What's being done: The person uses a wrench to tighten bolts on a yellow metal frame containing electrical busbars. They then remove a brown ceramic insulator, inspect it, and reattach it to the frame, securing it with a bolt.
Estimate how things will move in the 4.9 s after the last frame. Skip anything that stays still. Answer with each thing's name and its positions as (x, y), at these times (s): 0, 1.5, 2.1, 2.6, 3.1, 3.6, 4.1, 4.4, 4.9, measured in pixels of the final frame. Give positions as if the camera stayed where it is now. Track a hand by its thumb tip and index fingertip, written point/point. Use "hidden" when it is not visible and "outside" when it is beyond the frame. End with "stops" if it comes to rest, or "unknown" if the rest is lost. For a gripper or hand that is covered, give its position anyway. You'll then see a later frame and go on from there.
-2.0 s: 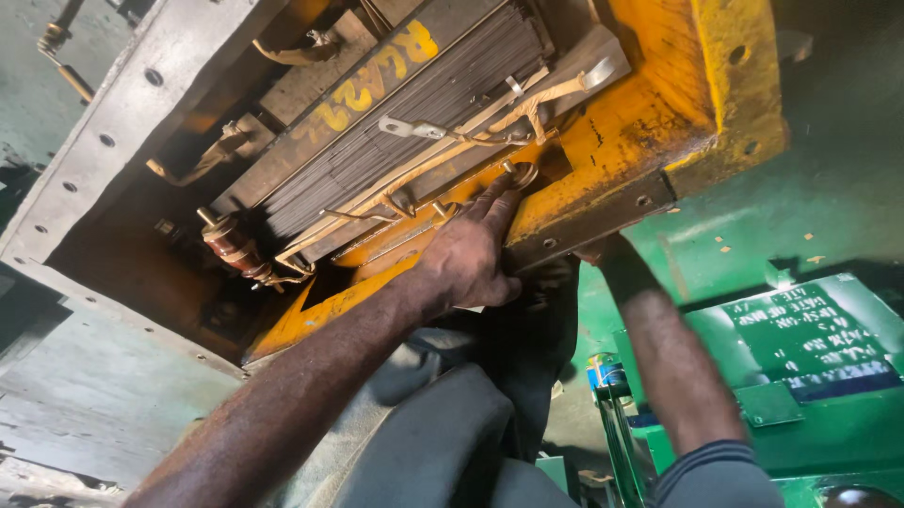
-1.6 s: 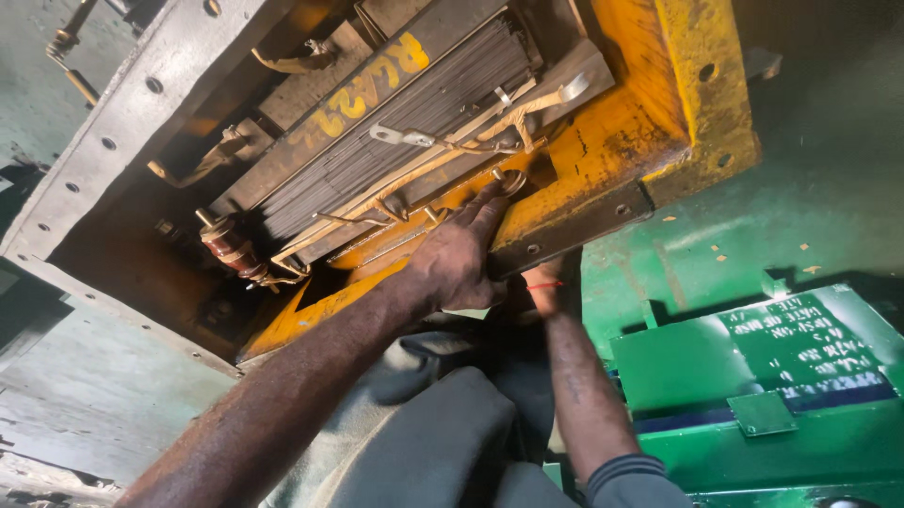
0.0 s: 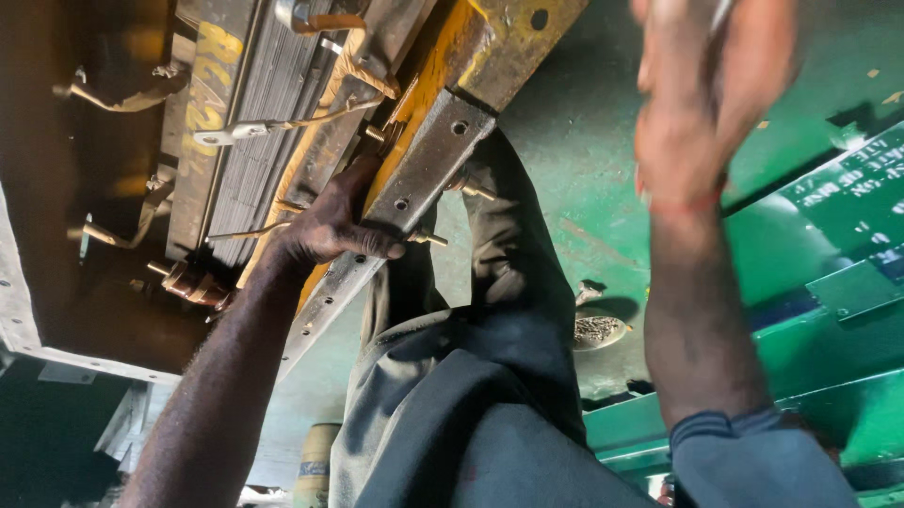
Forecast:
steel open-ended wrench: (720, 20) (448, 238) (446, 232) (505, 183) (451, 231) (460, 179) (499, 191) (463, 240) (444, 213)
brass nut: (468, 189) (468, 189) (453, 188) (455, 186) (458, 187) (456, 163) (460, 204) (460, 184) (449, 169)
left hand: (399, 260)/(398, 151) (364, 140)/(369, 117) (355, 113)/(361, 112) (350, 113)/(355, 119) (365, 123)/(356, 120) (361, 117)/(360, 108) (382, 140)/(370, 104) (359, 118)/(360, 113) (371, 147)/(371, 106)
right hand: (666, 79)/(689, 30) (431, 288)/(447, 257) (419, 278)/(432, 245) (541, 151)/(535, 145) (430, 273)/(453, 251) (451, 193)/(460, 170) (531, 210)/(527, 191) (453, 285)/(475, 249) (431, 258)/(451, 230)

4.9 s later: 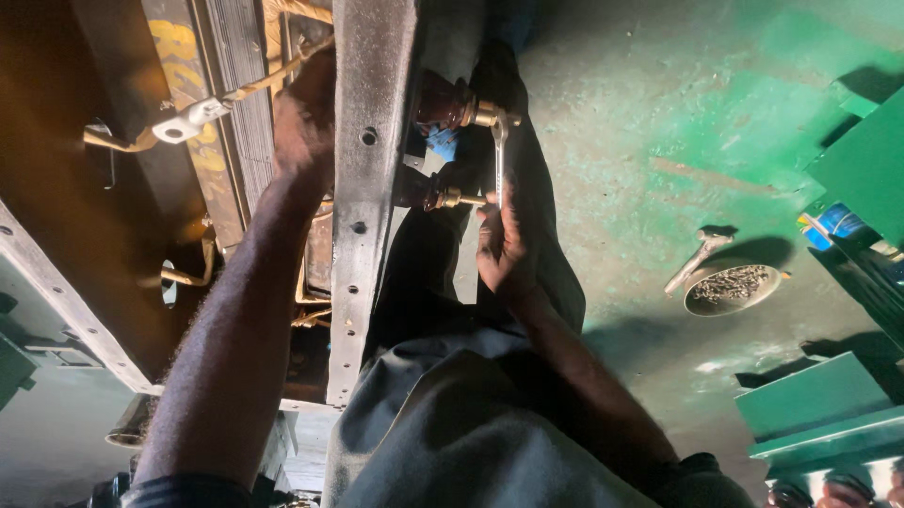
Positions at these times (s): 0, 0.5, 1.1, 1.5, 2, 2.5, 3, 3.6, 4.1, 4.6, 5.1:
steel open-ended wrench: (499, 169) (495, 169) (490, 159) (483, 151) (506, 46) (477, 218) outside outside stops
brass nut: (490, 114) (484, 120) (475, 132) (475, 144) (490, 127) stops
left hand: (372, 98)/(360, 49) (353, 95)/(352, 58) (307, 108)/(333, 77) (330, 130)/(306, 78) (376, 109)/(359, 76) (354, 84)/(364, 82) (359, 85)/(363, 77) (360, 97)/(365, 80) (350, 91)/(351, 65) (343, 93)/(344, 78) (351, 77)/(352, 83)
right hand: (494, 225)/(506, 184) (484, 222)/(497, 182) (485, 196)/(496, 157) (473, 182)/(478, 144) (537, 3)/outside (497, 282)/(482, 256) outside (509, 111)/(501, 117) (505, 118)/(498, 129) (514, 125)/(521, 113) (496, 133)/(505, 117)

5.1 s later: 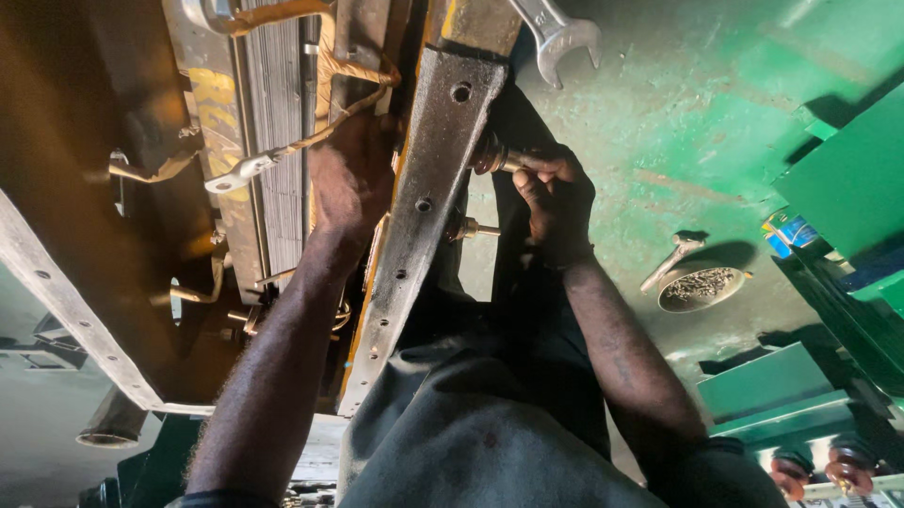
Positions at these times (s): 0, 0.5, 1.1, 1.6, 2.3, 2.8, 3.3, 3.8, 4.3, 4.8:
left hand: (387, 121)/(386, 123) (380, 119)/(386, 129) (387, 126)/(393, 131) (403, 142)/(408, 103) (415, 146)/(434, 128) (417, 136)/(435, 111) (431, 144)/(455, 131) (427, 137)/(450, 114) (415, 127)/(430, 96) (413, 127)/(443, 111)
right hand: (518, 172)/(526, 155) (541, 154)/(528, 160) (537, 159)/(532, 168) (551, 157)/(538, 160) (489, 172)/(492, 144) (522, 135)/(530, 118) (535, 124)/(543, 108) (540, 100)/(549, 86) (548, 85)/(557, 71) (551, 79)/(560, 67)

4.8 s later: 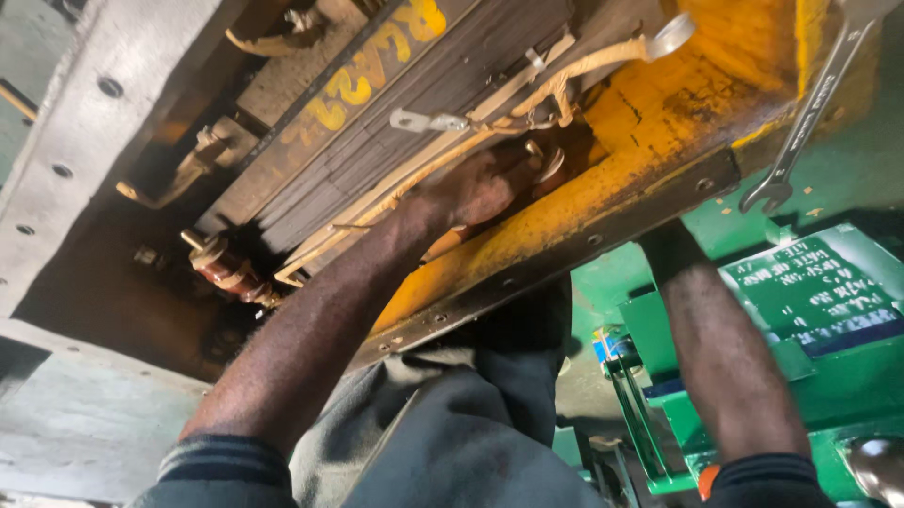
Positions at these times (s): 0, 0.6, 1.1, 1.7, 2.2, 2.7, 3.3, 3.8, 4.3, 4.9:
steel open-ended wrench: (811, 109) (811, 109) (811, 109) (811, 109) (810, 95) (707, 219) (625, 318) (617, 307) (638, 198) (621, 307)
brass nut: hidden hidden hidden hidden (577, 221) (577, 221) (577, 221) (575, 218) (539, 198) (574, 219)
left hand: (539, 160)/(547, 158) (538, 162)/(537, 139) (519, 195)/(528, 158) (533, 158)/(566, 124) (512, 153)/(536, 145) (478, 159)/(507, 154) (505, 146)/(533, 136) (480, 132)/(518, 119) (518, 155)/(531, 127) (476, 138)/(500, 131)
right hand: (597, 173)/(600, 167) (583, 179)/(585, 173) (561, 194)/(566, 184) (532, 204)/(542, 182) (617, 204)/(623, 171) (765, 179)/(821, 152) (508, 289)/(514, 261) (513, 265)/(525, 241) (641, 129)/(629, 125) (486, 288)/(515, 265)

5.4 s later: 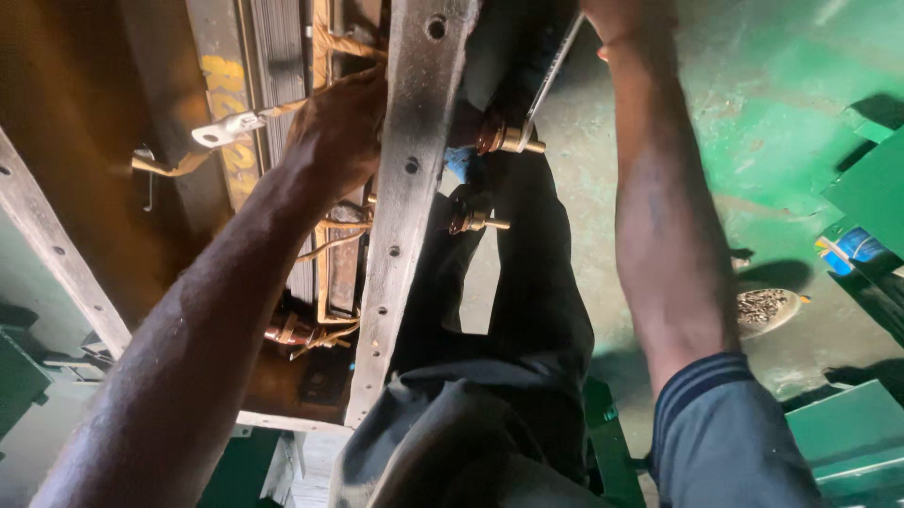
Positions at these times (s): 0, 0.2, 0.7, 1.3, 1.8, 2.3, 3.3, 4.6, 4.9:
steel open-ended wrench: (557, 63) (519, 136) (511, 220) (534, 92) (529, 220) (542, 181) (508, 216) (550, 81) (631, 74)
brass nut: (514, 140) (512, 140) (508, 138) (508, 144) (511, 140) (506, 117) (506, 136) (507, 126) (509, 129)
left hand: (389, 118)/(409, 78) (390, 112)/(410, 72) (373, 118)/(399, 106) (406, 113)/(412, 98) (392, 112)/(405, 85) (375, 121)/(400, 114) (370, 116)/(402, 102) (393, 130)/(410, 84) (396, 121)/(398, 86)
right hand: outside (532, 81)/(514, 82) (499, 253)/(505, 240) outside (512, 257)/(520, 227) (573, 167)/(555, 144) (496, 245)/(509, 225) outside (613, 21)/(617, 34)

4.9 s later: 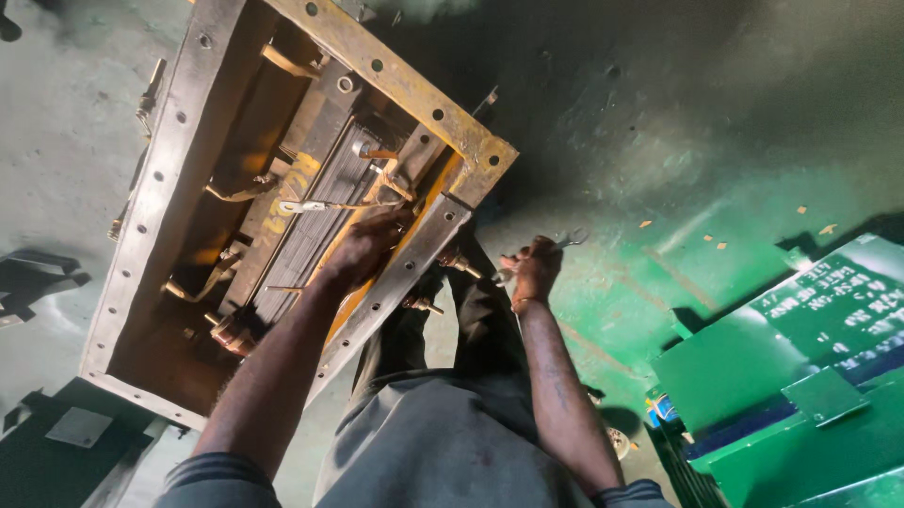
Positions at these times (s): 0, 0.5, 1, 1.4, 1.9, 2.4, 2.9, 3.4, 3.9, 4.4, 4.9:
steel open-ended wrench: (537, 257) (487, 126) outside outside (290, 50) stops
brown ceramic insulator with brass stud: (234, 334) (234, 334) (234, 334) (234, 334) (234, 334) (234, 334) (234, 334) (234, 334) (255, 318) (236, 331) outside
left hand: (398, 234)/(407, 216) (411, 216)/(415, 203) (389, 254)/(384, 245) (373, 293)/(374, 289) (333, 289)/(311, 277) (347, 295)/(313, 276) (337, 305)/(309, 281) (254, 399)/(242, 390) (266, 328)/(224, 304) (244, 331)/(214, 320) outside
right hand: (533, 228)/(534, 234) (495, 153)/(499, 113) outside outside (462, 311)/(463, 295) (402, 301)/(410, 284) (425, 268)/(417, 252) (437, 326)/(445, 308) (349, 383)/(345, 367) (408, 423)/(412, 399) outside/(364, 483)

